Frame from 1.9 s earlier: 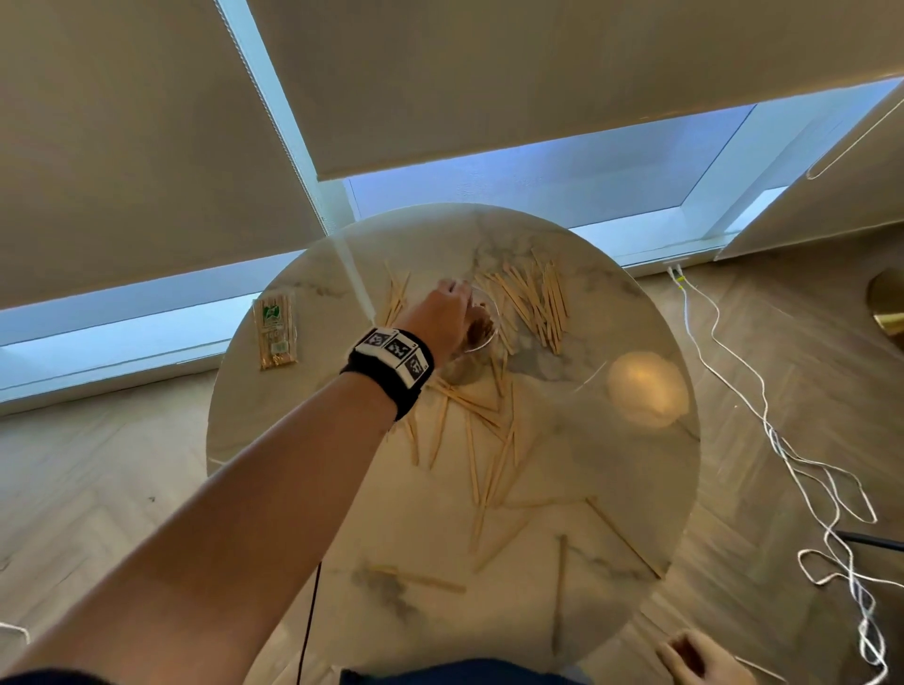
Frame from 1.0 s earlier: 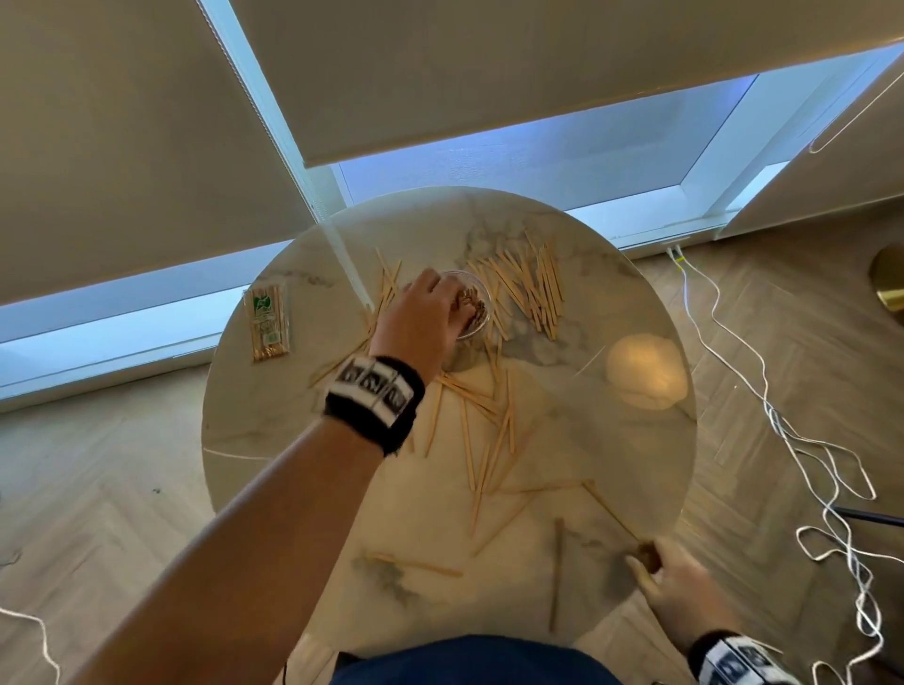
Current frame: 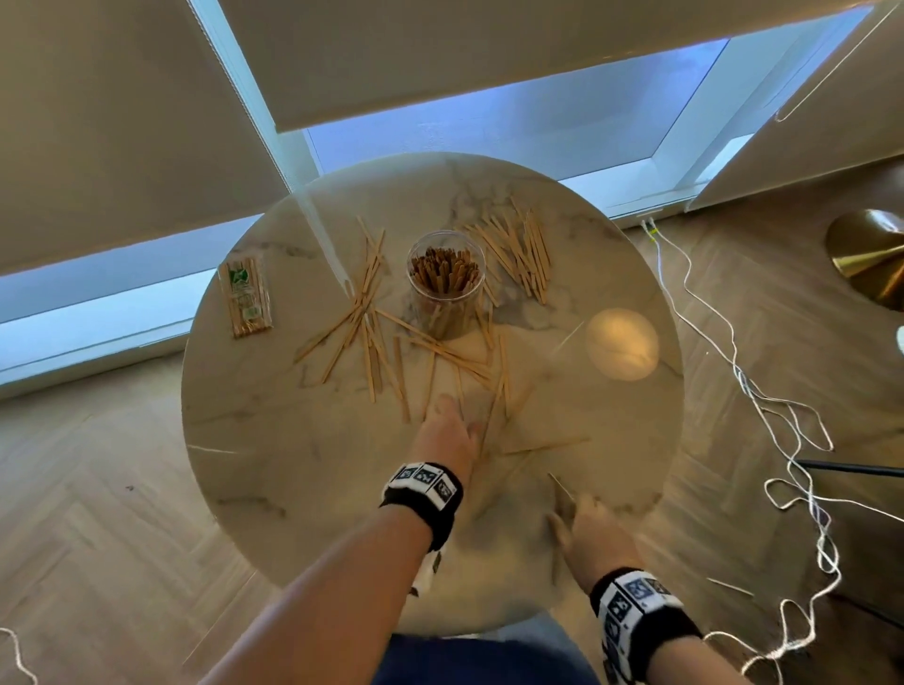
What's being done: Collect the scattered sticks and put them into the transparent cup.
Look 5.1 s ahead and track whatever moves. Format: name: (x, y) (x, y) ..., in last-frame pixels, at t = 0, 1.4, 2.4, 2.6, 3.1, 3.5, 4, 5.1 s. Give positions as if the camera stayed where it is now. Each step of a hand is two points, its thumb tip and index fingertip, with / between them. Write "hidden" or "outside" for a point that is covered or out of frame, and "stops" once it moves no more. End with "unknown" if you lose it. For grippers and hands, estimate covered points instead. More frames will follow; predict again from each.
bundle of wooden sticks: (455, 417) (426, 440) (410, 446) (402, 425) (344, 318) (342, 320) (335, 338) (369, 386)
small bunch of wooden sticks: (565, 491) (524, 438) (530, 339) (504, 327) (486, 359) (482, 373) (480, 381) (402, 392)
left hand: (472, 422)/(453, 415) (406, 485)/(410, 467) (387, 465)/(394, 454) (379, 451)/(392, 441) (369, 325)/(328, 319) (355, 338)/(338, 335) (340, 366)/(327, 360) (375, 357)/(403, 375)
right hand: (554, 508)/(570, 514) (565, 438)/(551, 434) (537, 366)/(539, 371) (479, 351)/(524, 350) (509, 387)/(510, 385) (496, 406)/(506, 398) (499, 419)/(505, 412) (409, 398)/(397, 382)

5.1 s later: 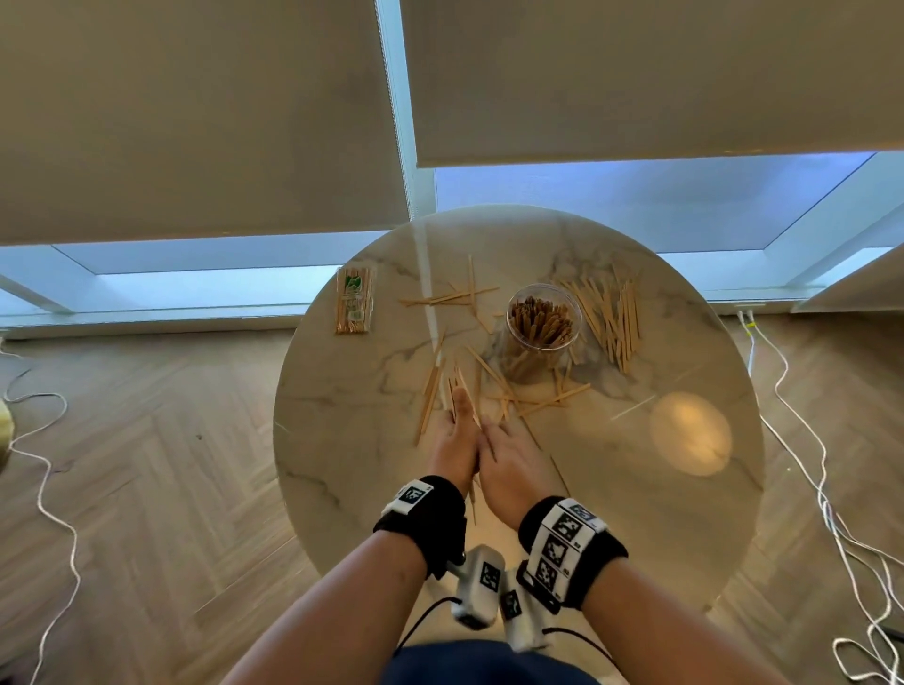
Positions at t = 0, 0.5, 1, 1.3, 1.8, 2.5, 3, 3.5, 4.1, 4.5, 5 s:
bundle of wooden sticks: (452, 410) (425, 416) (423, 422) (436, 422) (418, 363) (434, 365) (424, 380) (430, 434) (460, 451) (498, 453) (504, 444)
left hand: (464, 385)/(479, 407) (424, 411)/(438, 427) (418, 403)/(428, 419) (454, 411)/(463, 438) (420, 369)/(409, 379) (411, 373)/(416, 373) (399, 394)/(404, 389) (435, 428)/(442, 438) (466, 428)/(473, 431) (494, 471)/(487, 472) (509, 461)/(507, 454)
right hand: (484, 430)/(473, 412) (477, 480)/(463, 475) (507, 475)/(504, 474) (464, 451)/(465, 456) (521, 390)/(567, 391) (507, 423)/(524, 418) (524, 435)/(534, 428) (505, 446)/(506, 456) (471, 449)/(464, 448) (530, 395)/(519, 401) (524, 410)/(510, 424)

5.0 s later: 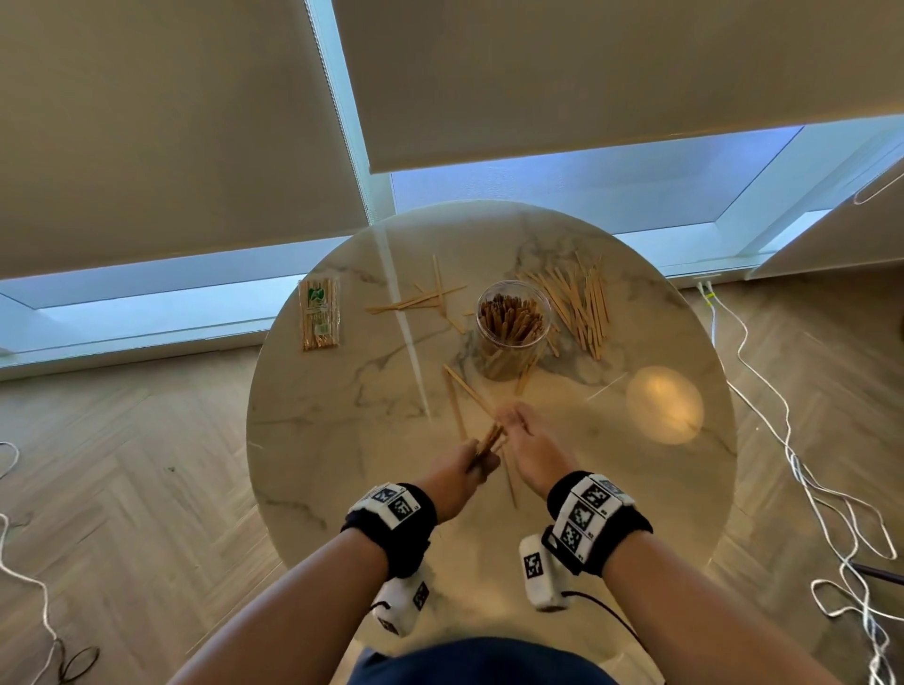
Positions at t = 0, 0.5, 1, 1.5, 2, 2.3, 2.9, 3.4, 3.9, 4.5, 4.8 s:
bundle of wooden sticks: (486, 445) (460, 433) (468, 453) (459, 440) (440, 412) (439, 407) (393, 406) (377, 421) (440, 427) (464, 478) (492, 480)
left hand: (493, 462)/(491, 455) (465, 406)/(478, 423) (465, 411)/(461, 406) (459, 409)/(460, 407) (473, 412)/(445, 408) (437, 410)/(436, 409) (400, 406)/(403, 419) (393, 399)/(396, 422) (468, 403)/(450, 433) (470, 427)/(480, 458) (524, 500)/(499, 497)
right hand: (502, 409)/(491, 425) (454, 505)/(454, 453) (461, 487)/(478, 505) (452, 479)/(460, 489) (523, 466)/(551, 460) (565, 482)/(555, 473) (517, 453)/(521, 439) (509, 419)/(509, 407) (479, 441)/(483, 444) (476, 463)/(466, 468) (500, 408)/(492, 419)

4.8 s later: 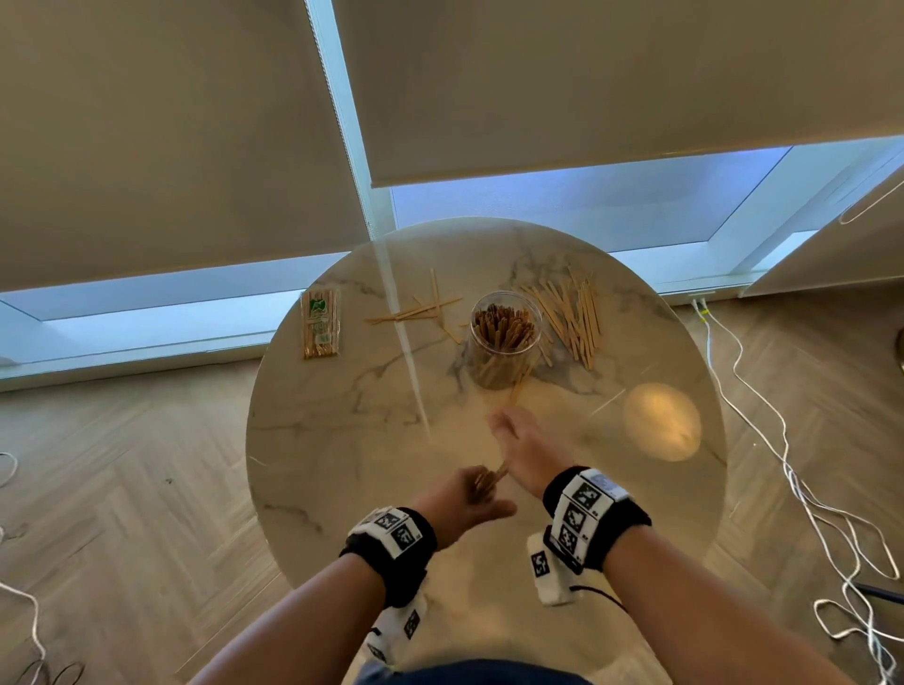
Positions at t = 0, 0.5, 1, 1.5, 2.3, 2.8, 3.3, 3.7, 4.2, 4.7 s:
bundle of wooden sticks: (484, 483) (446, 465) (455, 455) (474, 451) (477, 452) (501, 397) hidden hidden hidden hidden
left hand: (516, 502)/(492, 500) (435, 410)/(441, 424) (451, 410)/(455, 424) (471, 406)/(458, 432) (490, 419)/(470, 439) (505, 372)/(501, 377) unknown
right hand: (492, 413)/(485, 423) (454, 520)/(473, 483) (452, 500)/(461, 494) (462, 482)/(487, 492) (468, 467)/(490, 487) (500, 467)/(525, 473) unknown

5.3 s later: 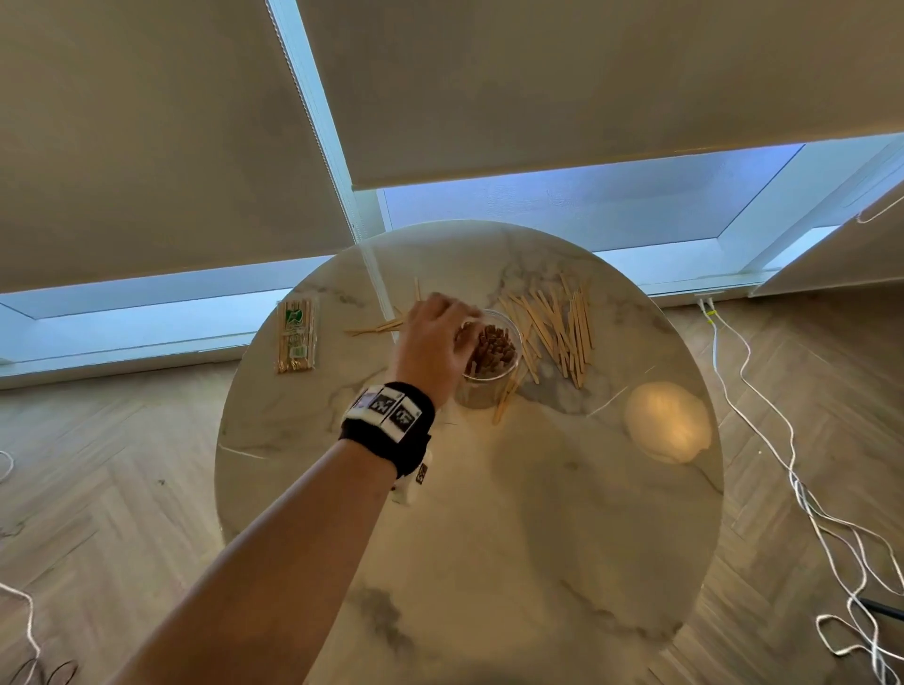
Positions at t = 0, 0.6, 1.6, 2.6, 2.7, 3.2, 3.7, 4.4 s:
bundle of wooden sticks: (559, 332) (559, 332) (571, 407) (428, 503) (452, 502) (377, 483) (434, 492) (391, 486)
few thin wooden sticks: (381, 326) hidden (401, 401) hidden hidden hidden hidden hidden

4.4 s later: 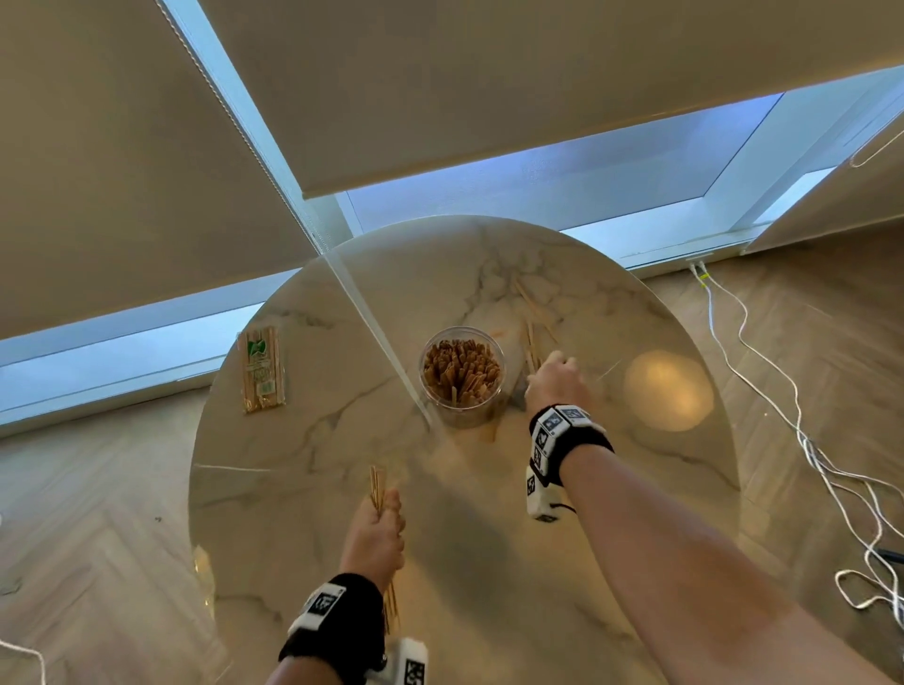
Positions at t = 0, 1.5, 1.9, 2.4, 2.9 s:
bundle of wooden sticks: (381, 530) (460, 538) (432, 523) (443, 524) (452, 520)
left hand: (392, 491)/(397, 510) (481, 541)/(482, 534) (408, 457)/(406, 447) (429, 478)/(414, 448) (440, 473)/(445, 484)
right hand: (540, 377)/(555, 368) (448, 497)/(444, 495) (446, 618)/(451, 564) (441, 567)/(466, 588) (441, 558)/(463, 579)

